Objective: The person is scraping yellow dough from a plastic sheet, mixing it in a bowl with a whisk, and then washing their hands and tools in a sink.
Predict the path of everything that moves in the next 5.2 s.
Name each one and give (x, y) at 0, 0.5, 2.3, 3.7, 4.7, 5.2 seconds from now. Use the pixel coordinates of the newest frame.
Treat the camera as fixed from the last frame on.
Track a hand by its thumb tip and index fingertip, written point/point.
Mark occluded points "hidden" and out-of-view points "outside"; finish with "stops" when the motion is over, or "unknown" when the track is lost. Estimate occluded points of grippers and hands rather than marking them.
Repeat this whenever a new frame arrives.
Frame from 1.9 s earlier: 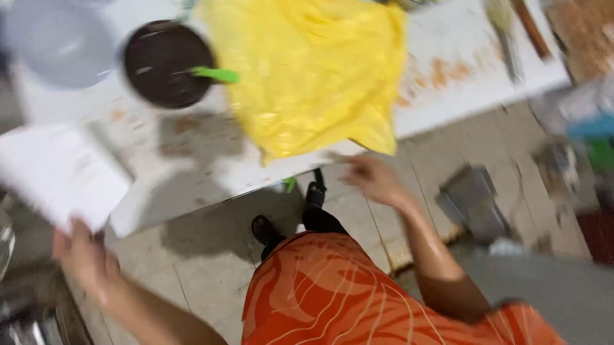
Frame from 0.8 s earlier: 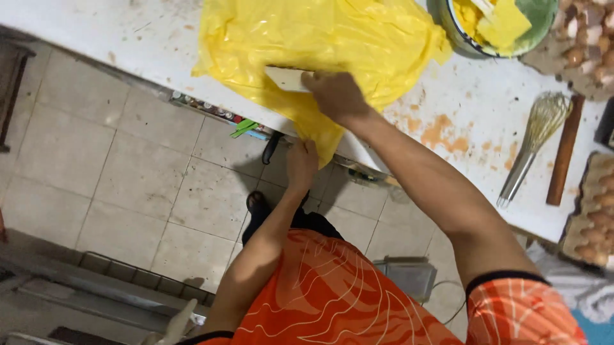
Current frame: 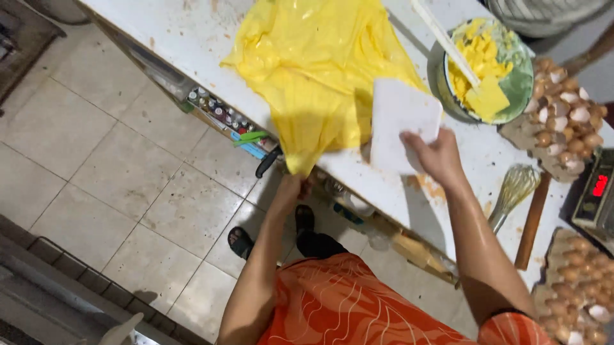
white plastic dough scraper: (404, 125) (319, 169) (347, 180) (329, 167) (323, 145) (340, 153)
yellow plastic bag sheet: (317, 69) (329, 85) (325, 92) (322, 102) (322, 84) (325, 86)
left hand: (308, 177)/(315, 184) (319, 166)/(324, 168) (334, 187)/(327, 195) (335, 177)/(337, 184) (314, 163)/(312, 175) (331, 164)/(323, 171)
right hand: (406, 134)/(410, 138) (342, 177)/(331, 167) (362, 192)/(360, 178) (335, 174)/(329, 165) (318, 149)/(319, 140) (364, 165)/(344, 147)

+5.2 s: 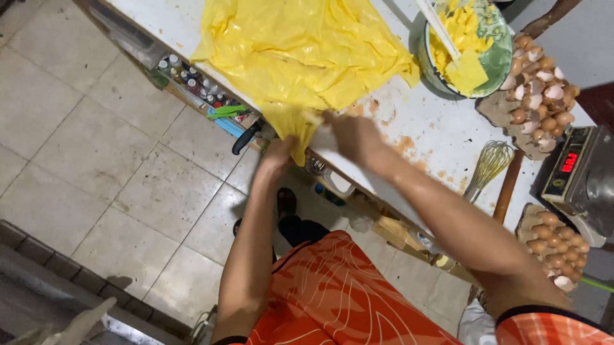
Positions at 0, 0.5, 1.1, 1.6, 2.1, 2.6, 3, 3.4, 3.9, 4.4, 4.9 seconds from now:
white plastic dough scraper: (317, 121) (308, 110) (332, 105) (327, 116) (372, 103) (298, 139) (282, 121) (293, 97) (319, 124) (323, 122) (291, 119)
yellow plastic bag sheet: (302, 53) (298, 62) (300, 59) (300, 61) (287, 66) (296, 64) (304, 72) (292, 80) (298, 67) (300, 54) (296, 57)
left hand: (308, 134)/(301, 143) (308, 148)/(310, 154) (319, 133)/(305, 141) (311, 141)/(309, 139) (301, 168)/(302, 170) (296, 141)/(291, 140) (291, 145)/(294, 157) (287, 156)/(289, 141) (255, 101)/(210, 87) (216, 50)/(195, 44) (292, 133)/(280, 129)
right hand: (341, 133)/(321, 114) (316, 118)/(318, 113) (349, 119)/(343, 106) (325, 127)/(328, 108) (397, 105)/(400, 96) (317, 159)/(298, 135) (282, 128)/(277, 110) (329, 91)/(297, 90) (337, 121)/(313, 124) (345, 124)/(319, 118) (300, 130)/(289, 111)

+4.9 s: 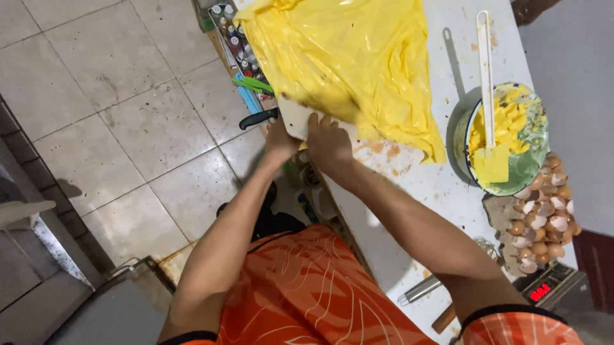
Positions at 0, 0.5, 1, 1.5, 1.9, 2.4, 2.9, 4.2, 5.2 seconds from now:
white plastic dough scraper: (312, 121) (335, 58) (307, 103) (305, 84) (347, 111) (364, 103) (284, 73) (327, 48) (263, 41)
yellow plastic bag sheet: (347, 65) (348, 66) (348, 60) (348, 51) (367, 66) (353, 44) (355, 28) (362, 48) (348, 18)
left hand: (306, 134)/(297, 125) (306, 160)/(299, 167) (305, 116)/(306, 117) (312, 156)/(311, 164) (281, 66)/(275, 56) (290, 80)/(275, 89) (296, 76)/(289, 78) (256, 10)/(258, 6) (259, 39)/(255, 41)
right hand: (315, 136)/(314, 112) (348, 79)/(348, 69) (323, 112)/(317, 109) (336, 87)/(325, 93) (378, 129)/(365, 126) (379, 109)/(370, 97) (318, 73)/(315, 70) (336, 76)/(331, 64) (261, 47)/(265, 29)

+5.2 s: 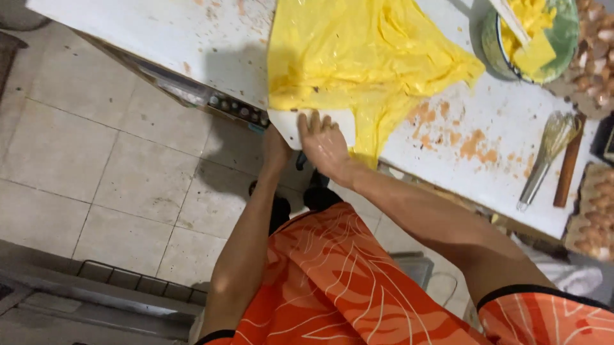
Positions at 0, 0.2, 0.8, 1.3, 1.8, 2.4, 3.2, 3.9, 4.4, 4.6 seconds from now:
white plastic dough scraper: (309, 127) (302, 123) (303, 55) (320, 107) (338, 64) (330, 92) (311, 58) (366, 61) (490, 147) (490, 147)
yellow plastic bag sheet: (357, 59) (350, 62) (359, 58) (360, 51) (365, 54) (368, 49) (363, 71) (367, 75) (392, 84) (382, 82)
left hand: (294, 122)/(292, 125) (299, 127)/(299, 134) (293, 150)/(293, 161) (308, 130)/(315, 128) (311, 153)/(308, 164) (319, 144)/(327, 145) (311, 173)/(311, 185) (309, 172)/(307, 185) (335, 135)/(336, 113) (367, 98)/(373, 82)
right hand: (311, 133)/(304, 119) (302, 126)/(297, 109) (318, 70)/(315, 65) (336, 116)/(310, 101) (338, 74)/(344, 49) (337, 99)/(334, 93) (314, 60)/(311, 40) (384, 83)/(386, 77) (463, 143)/(466, 142) (406, 135)/(408, 132)

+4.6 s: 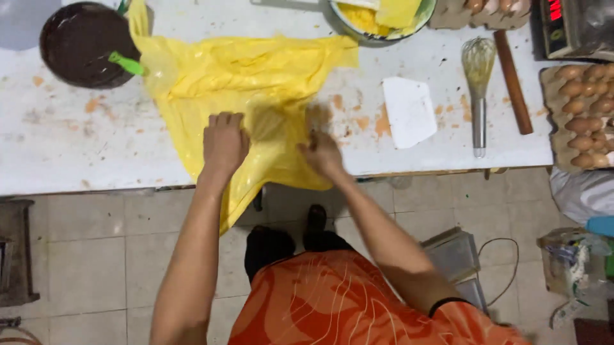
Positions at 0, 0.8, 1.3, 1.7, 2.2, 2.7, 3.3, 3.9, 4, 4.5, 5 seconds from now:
white plastic dough scraper: (409, 111) (409, 111) (409, 111) (409, 111) (409, 111) (385, 142) (315, 159) (293, 100) (282, 88) (293, 141) (302, 123)
yellow plastic bag sheet: (251, 107) (256, 99) (249, 97) (256, 96) (247, 108) (267, 143) (265, 147) (254, 143) (251, 138) (251, 126) (248, 105)
left hand: (243, 128)/(242, 112) (287, 15)/(290, 21) (300, 53)/(290, 46) (259, 17)/(265, 23) (308, 173)/(305, 180) (309, 172)/(305, 176) (325, 178)/(329, 177) (321, 190)/(325, 203) (319, 189)/(322, 202) (236, 213)/(238, 212) (205, 189)/(197, 200)
right hand: (302, 140)/(311, 135) (302, 127)/(309, 128) (315, 140)/(316, 152) (324, 150)/(323, 163) (382, 115)/(430, 91) (378, 132)/(380, 108) (328, 160)/(318, 150) (304, 100)/(296, 89) (302, 92)/(293, 80) (311, 146)/(292, 134) (314, 134)/(302, 124)

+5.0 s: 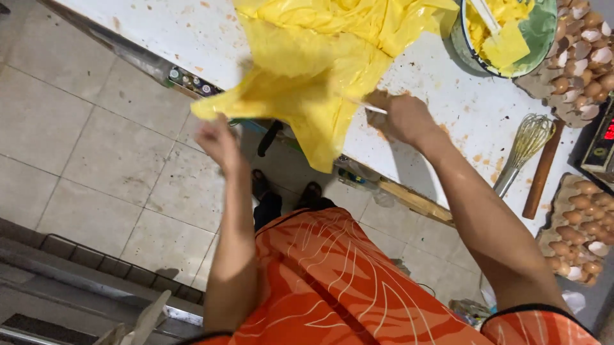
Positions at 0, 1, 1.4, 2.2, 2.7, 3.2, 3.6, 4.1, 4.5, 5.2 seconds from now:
white plastic dough scraper: (365, 105) (324, 137) (312, 133) (298, 84) (318, 115) (274, 47) outside (330, 75) (293, 120) (293, 89)
yellow plastic bag sheet: (321, 56) (328, 78) (341, 84) (318, 72) (328, 80) (323, 85) (343, 51) (331, 45) (335, 41) (338, 16)
left hand: (232, 112)/(214, 118) (338, 144)/(337, 146) (352, 160)/(344, 159) (331, 130)/(327, 131) (289, 144)/(277, 144) (284, 150)/(275, 149) (286, 122)/(281, 120) (274, 116)/(271, 112) (283, 121)/(285, 116) (285, 116)/(286, 123)
right hand: (376, 123)/(369, 106) (327, 127)/(313, 127) (333, 115)/(314, 118) (320, 75)/(310, 73) (345, 102)/(317, 107) (300, 51)/(289, 45) (314, 10)/(318, 7) (355, 76)/(335, 66) (316, 133)/(301, 116) (297, 109)/(297, 78)

